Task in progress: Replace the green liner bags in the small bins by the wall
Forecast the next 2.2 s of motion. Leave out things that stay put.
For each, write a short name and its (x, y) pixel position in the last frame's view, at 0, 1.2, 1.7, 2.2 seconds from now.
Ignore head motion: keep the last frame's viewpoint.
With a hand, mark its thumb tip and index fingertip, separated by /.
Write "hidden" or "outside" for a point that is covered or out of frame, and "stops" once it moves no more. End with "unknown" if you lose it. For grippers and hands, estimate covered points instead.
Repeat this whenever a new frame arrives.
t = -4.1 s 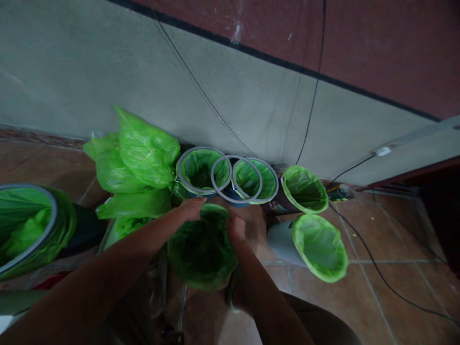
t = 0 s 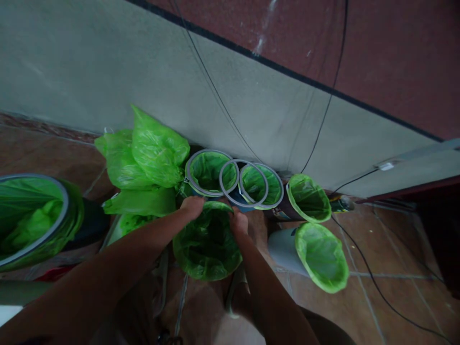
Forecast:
gray plastic bin rim ring: (244, 183) hidden (239, 187) (212, 239)
left hand: (201, 210)/(201, 208) (200, 208)/(199, 201) (195, 177)/(196, 186) (189, 226)/(181, 228)

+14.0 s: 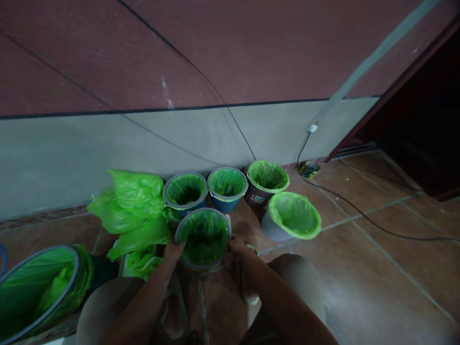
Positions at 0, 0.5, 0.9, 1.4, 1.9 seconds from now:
small bin with green liner bag: hidden (202, 240) (194, 246) (188, 249) (187, 252)
gray plastic bin rim ring: hidden (202, 238) (191, 244) (183, 246) (183, 250)

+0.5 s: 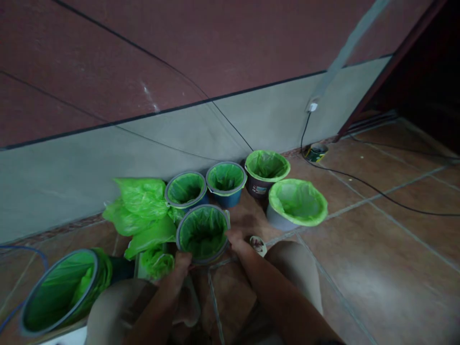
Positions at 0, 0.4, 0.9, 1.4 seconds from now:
small bin with green liner bag: (203, 236) (194, 242) (187, 245) (187, 248)
gray plastic bin rim ring: (203, 234) (191, 240) (183, 243) (183, 247)
left hand: (193, 250)/(193, 251) (195, 242)/(194, 239) (202, 243)/(202, 244) (203, 244)/(202, 242)

